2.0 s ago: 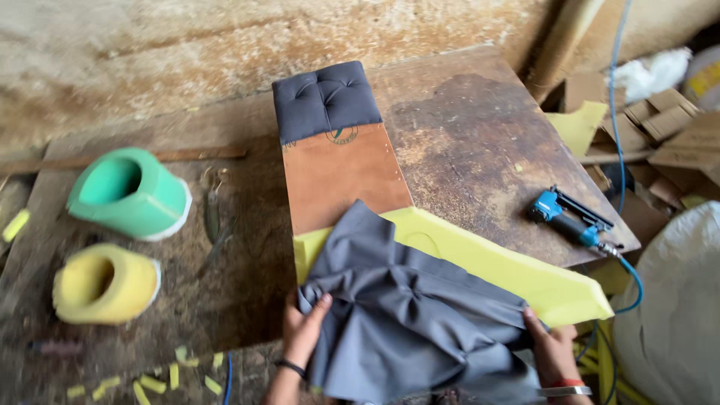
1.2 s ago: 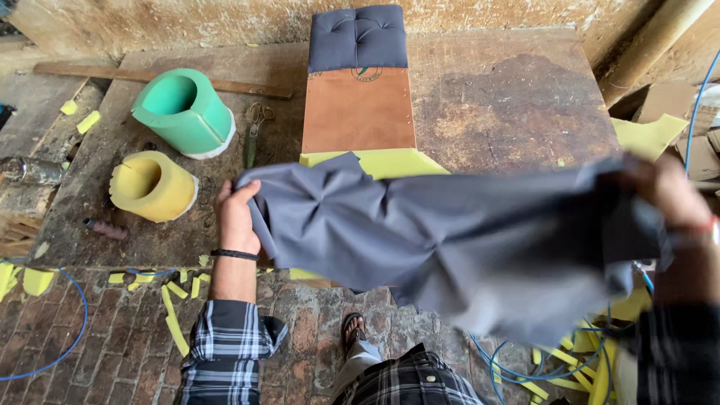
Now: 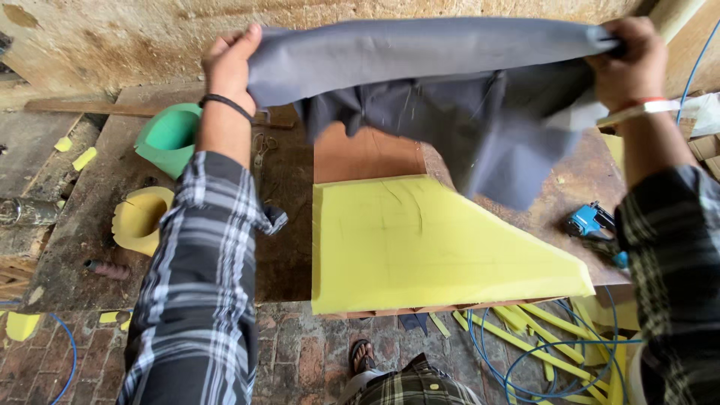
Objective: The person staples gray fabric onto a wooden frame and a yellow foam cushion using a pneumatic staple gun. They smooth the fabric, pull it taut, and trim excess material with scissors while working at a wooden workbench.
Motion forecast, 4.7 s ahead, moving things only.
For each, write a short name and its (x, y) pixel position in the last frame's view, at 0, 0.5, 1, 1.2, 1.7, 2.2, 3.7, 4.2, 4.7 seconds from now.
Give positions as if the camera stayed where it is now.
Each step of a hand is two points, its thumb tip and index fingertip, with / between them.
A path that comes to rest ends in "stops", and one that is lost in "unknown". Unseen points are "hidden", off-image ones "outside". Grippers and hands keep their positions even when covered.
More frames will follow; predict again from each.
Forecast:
gray tufted fabric sheet: (439, 84) (418, 237) (408, 248) (409, 245) (408, 238) (415, 249) (407, 247) (383, 253) (414, 271)
left hand: (263, 29)/(254, 36) (296, 263)/(290, 261) (290, 284)/(284, 282) (292, 294)/(286, 289) (320, 221)/(297, 215) (320, 234)/(305, 238) (277, 283)/(268, 284) (306, 205)/(298, 220) (291, 248)/(287, 249)
right hand: (578, 54)/(591, 40) (591, 269)/(560, 255) (594, 295)/(563, 278) (557, 320)/(540, 298) (384, 272)/(385, 235) (367, 280)/(379, 243) (544, 292)/(531, 279) (387, 217)/(379, 158) (401, 240)/(396, 227)

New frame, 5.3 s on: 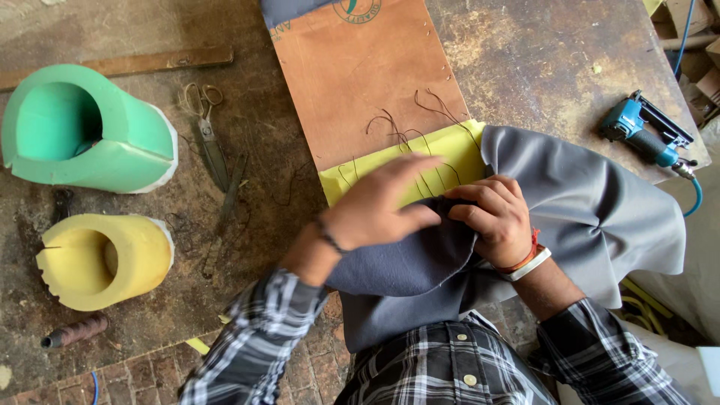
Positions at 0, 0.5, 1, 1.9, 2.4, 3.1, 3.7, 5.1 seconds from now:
gray tufted fabric sheet: (518, 231) (518, 256) (609, 362) (519, 227) (504, 223) (518, 216) (529, 224) (518, 205)
blue pneumatic staple gun: (644, 130) (644, 130) (644, 130) (644, 130) (644, 130) (644, 130) (644, 130) outside
left hand: (417, 214)/(422, 163) (460, 277)/(441, 268) outside (392, 193)/(375, 184) (350, 218)/(333, 212) (393, 158)/(386, 163) (413, 168)/(410, 152) (412, 199)/(422, 164)
right hand: (456, 221)/(456, 212) (584, 230)/(574, 205) outside/(707, 324) (479, 190)/(472, 149) (417, 173)/(423, 157) (434, 173)/(420, 166) (435, 189)/(424, 179) (691, 177)/(694, 175)

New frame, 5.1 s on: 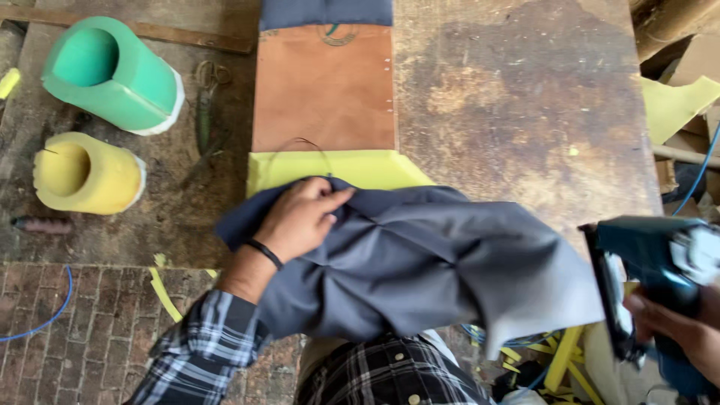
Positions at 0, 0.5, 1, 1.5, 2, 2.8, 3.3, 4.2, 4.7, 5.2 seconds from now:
gray tufted fabric sheet: (422, 256) (429, 262) (358, 300) (358, 300) (326, 283) (273, 254) stops
blue pneumatic staple gun: (652, 287) (338, 225) (353, 234) (356, 233) (363, 232) (363, 232) (354, 231) (373, 237) (409, 223) (377, 66)
left hand: (334, 219)/(351, 190) (335, 258)/(349, 235) (368, 193)/(364, 190) (384, 190)/(379, 188) (343, 235)/(341, 216) (379, 188)/(376, 190) (377, 192)/(375, 191) (381, 185)/(377, 185) (375, 176)/(373, 175) (288, 146)/(290, 149)
right hand: (616, 291)/(623, 291) (368, 242)/(375, 262) (381, 260)/(386, 274) (378, 260)/(384, 276) (383, 256)/(387, 274) (375, 252)/(380, 269) (362, 256)/(366, 281) (373, 256)/(377, 260) (404, 237)/(421, 249) (385, 104)/(361, 67)

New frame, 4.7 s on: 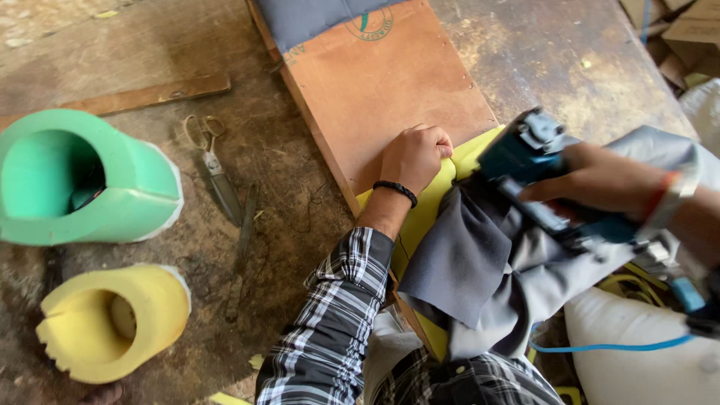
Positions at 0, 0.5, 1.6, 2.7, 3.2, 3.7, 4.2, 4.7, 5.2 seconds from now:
gray tufted fabric sheet: (529, 247) (529, 247) (514, 204) (589, 224) (589, 224) (589, 224) (547, 241) (565, 227) (545, 205)
blue pneumatic staple gun: (540, 174) (416, 32) (415, 61) stops
large brass-handled scissors: (213, 163) (213, 163) (203, 153) (530, 241) (503, 249) (466, 173) (406, 117) (427, 121) (427, 121)
left hand: (450, 148)/(445, 148) (341, 158)/(343, 160) (229, 171)/(215, 172) (417, 152)/(409, 142) (405, 149)/(408, 146) (278, 192)/(274, 188) (393, 271)/(389, 245) (401, 273)/(417, 257) (340, 226)/(325, 220)
right hand: (527, 192)/(546, 195) (422, 72)/(388, 41) (395, 187)/(388, 162) (505, 265)/(504, 288) (492, 247)/(484, 283) (462, 203)/(472, 196) (453, 131)/(438, 109) (522, 300)/(518, 268) (506, 277)/(472, 264)

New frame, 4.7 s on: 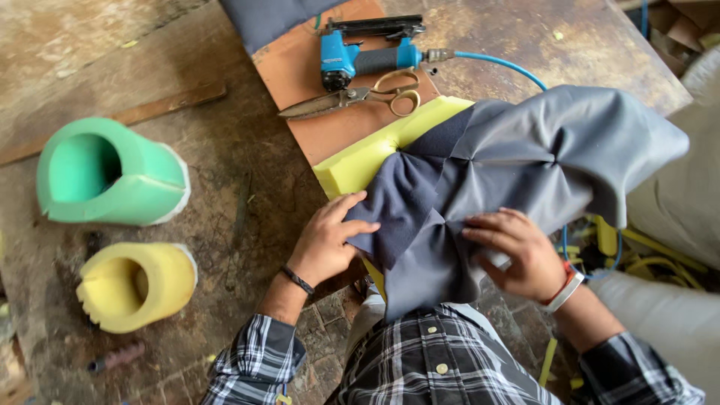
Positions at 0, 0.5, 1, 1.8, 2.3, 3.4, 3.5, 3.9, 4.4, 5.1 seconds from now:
gray tufted fabric sheet: (495, 180) (477, 162) (471, 150) (468, 133) (480, 136) (485, 143) (484, 142) (474, 148) (478, 151) (476, 177)
left hand: (359, 237)/(369, 219) (312, 201)/(302, 197) (276, 229)/(271, 228) (434, 205)/(429, 205) (449, 246)/(453, 254) (475, 270)/(470, 281) (475, 271)/(471, 281) (486, 277)/(481, 283) (484, 293)/(477, 291) (437, 253)/(456, 226)
right hand: (475, 259)/(466, 227) (463, 240)/(426, 227) (412, 176)/(399, 166) (419, 189)/(399, 165) (419, 201)/(394, 170) (438, 201)/(411, 179) (436, 195)/(411, 180) (430, 208)/(432, 203) (427, 216)/(444, 214) (451, 240)/(460, 241)

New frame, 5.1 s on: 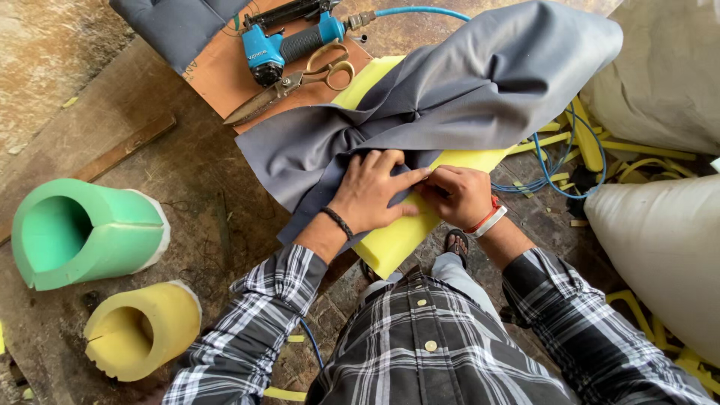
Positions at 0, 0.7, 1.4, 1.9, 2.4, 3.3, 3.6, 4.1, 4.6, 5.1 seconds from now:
gray tufted fabric sheet: (422, 118) (408, 120) (390, 120) (419, 115) (420, 123) (415, 120) (414, 120) (419, 129) (414, 122) (414, 119)
blue pneumatic staple gun: (290, 40) (290, 40) (293, 10) (477, 172) (468, 182) (474, 177) (458, 176) (456, 188) (453, 180) (509, 154)
left hand: (410, 205)/(420, 173) (414, 186)/(414, 178) (417, 174)/(419, 169) (425, 171)/(428, 175) (435, 161)/(432, 158) (428, 171)/(437, 155) (429, 169)/(431, 156) (429, 168)/(428, 161) (427, 163)/(431, 154) (418, 159)/(421, 152)
right hand: (421, 189)/(429, 188) (365, 81)/(359, 71) (324, 19)/outside (482, 199)/(520, 209) (480, 203)/(511, 218) (483, 188)/(489, 194) (475, 197)/(496, 207) (471, 205)/(490, 218) (475, 196)/(494, 207) (506, 170)/(515, 159)

